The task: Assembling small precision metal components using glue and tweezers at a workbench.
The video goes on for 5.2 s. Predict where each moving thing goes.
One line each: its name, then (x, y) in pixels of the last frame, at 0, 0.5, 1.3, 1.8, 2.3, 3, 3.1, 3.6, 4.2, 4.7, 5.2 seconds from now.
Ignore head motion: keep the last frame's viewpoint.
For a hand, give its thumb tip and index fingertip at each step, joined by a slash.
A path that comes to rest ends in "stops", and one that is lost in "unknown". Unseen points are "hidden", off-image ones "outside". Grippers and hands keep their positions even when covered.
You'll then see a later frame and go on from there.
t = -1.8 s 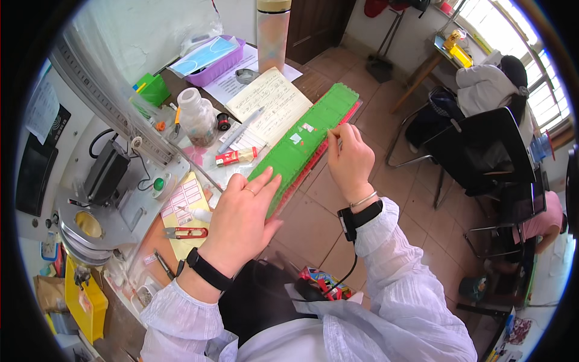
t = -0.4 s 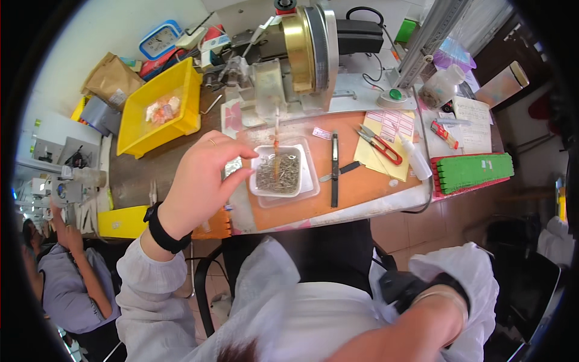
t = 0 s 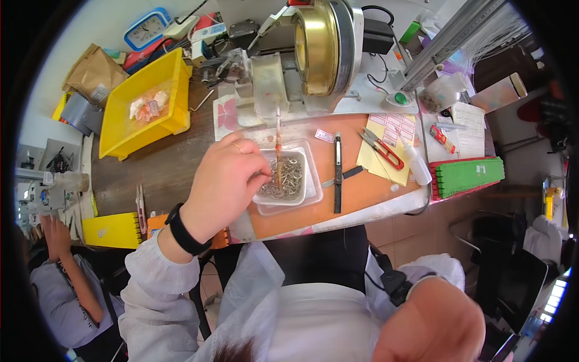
small metal hook: hidden (266, 175) (284, 169) (211, 43) (223, 46) (250, 50) (251, 53) (258, 62) (263, 68) (259, 65) (260, 62)
left hand: (265, 181)/(262, 174) (255, 182)/(256, 174) (257, 177)/(264, 168) (200, 51)/(197, 39) (212, 54)/(215, 42) (240, 59)/(236, 50) (240, 61)/(237, 52) (240, 57)/(242, 49) (226, 85)/(223, 59) (224, 124)/(193, 75) (241, 132)/(220, 94)
right hand: outside (309, 203)/(303, 186) (275, 174)/(277, 175) (275, 90)/(274, 89) (269, 76)/(270, 80) (271, 125)/(272, 122) (267, 121)/(268, 119) (264, 71)/(264, 73) (263, 68)/(267, 73) (263, 63)/(266, 68) (266, 62)/(265, 69)

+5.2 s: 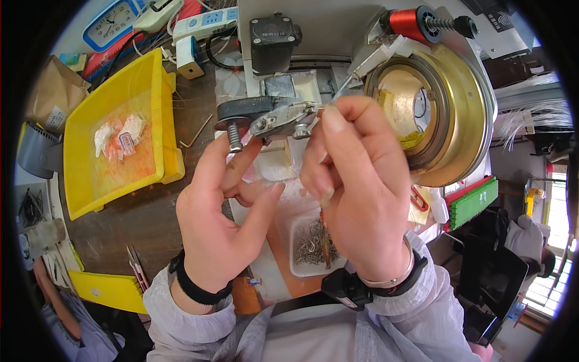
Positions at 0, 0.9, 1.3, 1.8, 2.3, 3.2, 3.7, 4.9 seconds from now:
strand of thin white fishing line: hidden hidden hidden (516, 112) (532, 196) (536, 204) (536, 204) (516, 210)
left hand: (269, 193)/(230, 134) (247, 174)/(243, 144) (200, 154)/(201, 160) unknown
right hand: (333, 115)/(325, 121) (310, 255)/(315, 246) (510, 174)/(516, 164) (514, 124)/(512, 117) (524, 205)/(522, 198) (521, 223)/(519, 213) (523, 223)/(520, 212) (514, 231)/(513, 219)

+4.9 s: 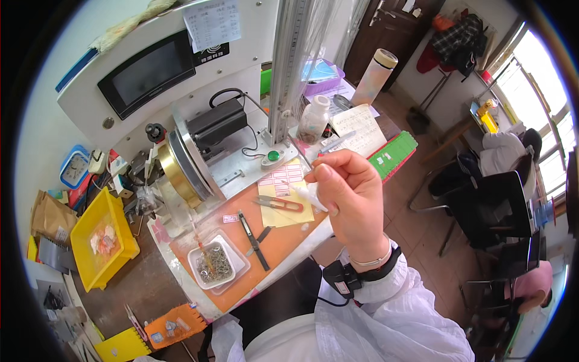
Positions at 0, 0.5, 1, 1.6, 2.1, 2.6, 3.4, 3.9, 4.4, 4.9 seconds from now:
strand of thin white fishing line: (303, 156) (272, 191) (269, 199) (268, 199) (266, 200) (263, 201) (255, 241) (253, 230) (271, 220) (237, 244)
right hand: (322, 172)/(317, 163) (280, 196)/(278, 185) (275, 201)/(272, 192) (277, 200)/(273, 191) (275, 202)/(271, 192) (272, 201)/(269, 192) (292, 197)/(290, 190) (271, 220)/(264, 210) (294, 207)/(298, 173) (253, 233)/(250, 227)

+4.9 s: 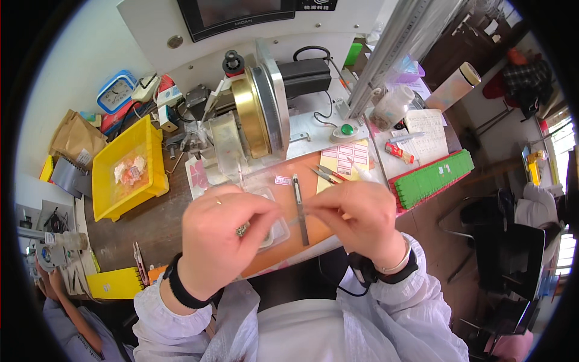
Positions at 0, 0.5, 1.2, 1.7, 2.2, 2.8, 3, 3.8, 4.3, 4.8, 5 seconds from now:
strand of thin white fishing line: (294, 212) (271, 169) (247, 121) (206, 137) (212, 140) (370, 110) (378, 97) hidden hidden hidden hidden
left hand: (266, 213)/(267, 209) (207, 156)/(195, 129) (230, 126)/(227, 121) (169, 152)/(164, 152) (177, 160)/(177, 157) (175, 167)/(180, 134) (175, 167)/(180, 135) (182, 168)/(180, 132) (188, 169)/(177, 125) (193, 128)/(206, 109) (207, 127)/(216, 117)
right hand: (313, 204)/(314, 197) (286, 114)/(282, 109) (279, 117)/(269, 111) (313, 113)/(311, 108) (317, 115)/(314, 108) (377, 112)/(376, 106) (384, 102)/(385, 100) (380, 125)/(391, 104) (209, 177)/(224, 150) (229, 132)/(225, 133) (223, 123)/(219, 124)

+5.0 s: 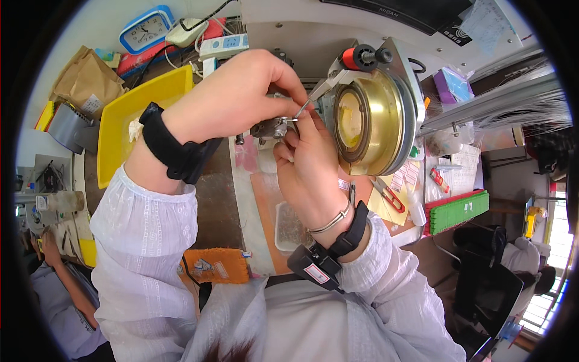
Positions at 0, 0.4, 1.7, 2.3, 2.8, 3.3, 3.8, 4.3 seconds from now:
thin glue brush with orange-stained handle: hidden hidden hidden (305, 188) (332, 178) (308, 165) (334, 180) (332, 174)
left hand: (286, 108)/(299, 98) (285, 217)/(310, 214) (284, 174)/(303, 163) (292, 172)/(297, 176) (282, 163)/(294, 170) (286, 161)/(292, 165) (288, 166)/(292, 169) (288, 166)/(294, 167)
right hand: (300, 105)/(293, 104) (306, 151)/(292, 160) (318, 195)/(318, 205) (319, 222)/(303, 203) (338, 204)/(336, 187) (328, 199)/(319, 180) (355, 222)/(347, 205) (359, 226)/(348, 207)

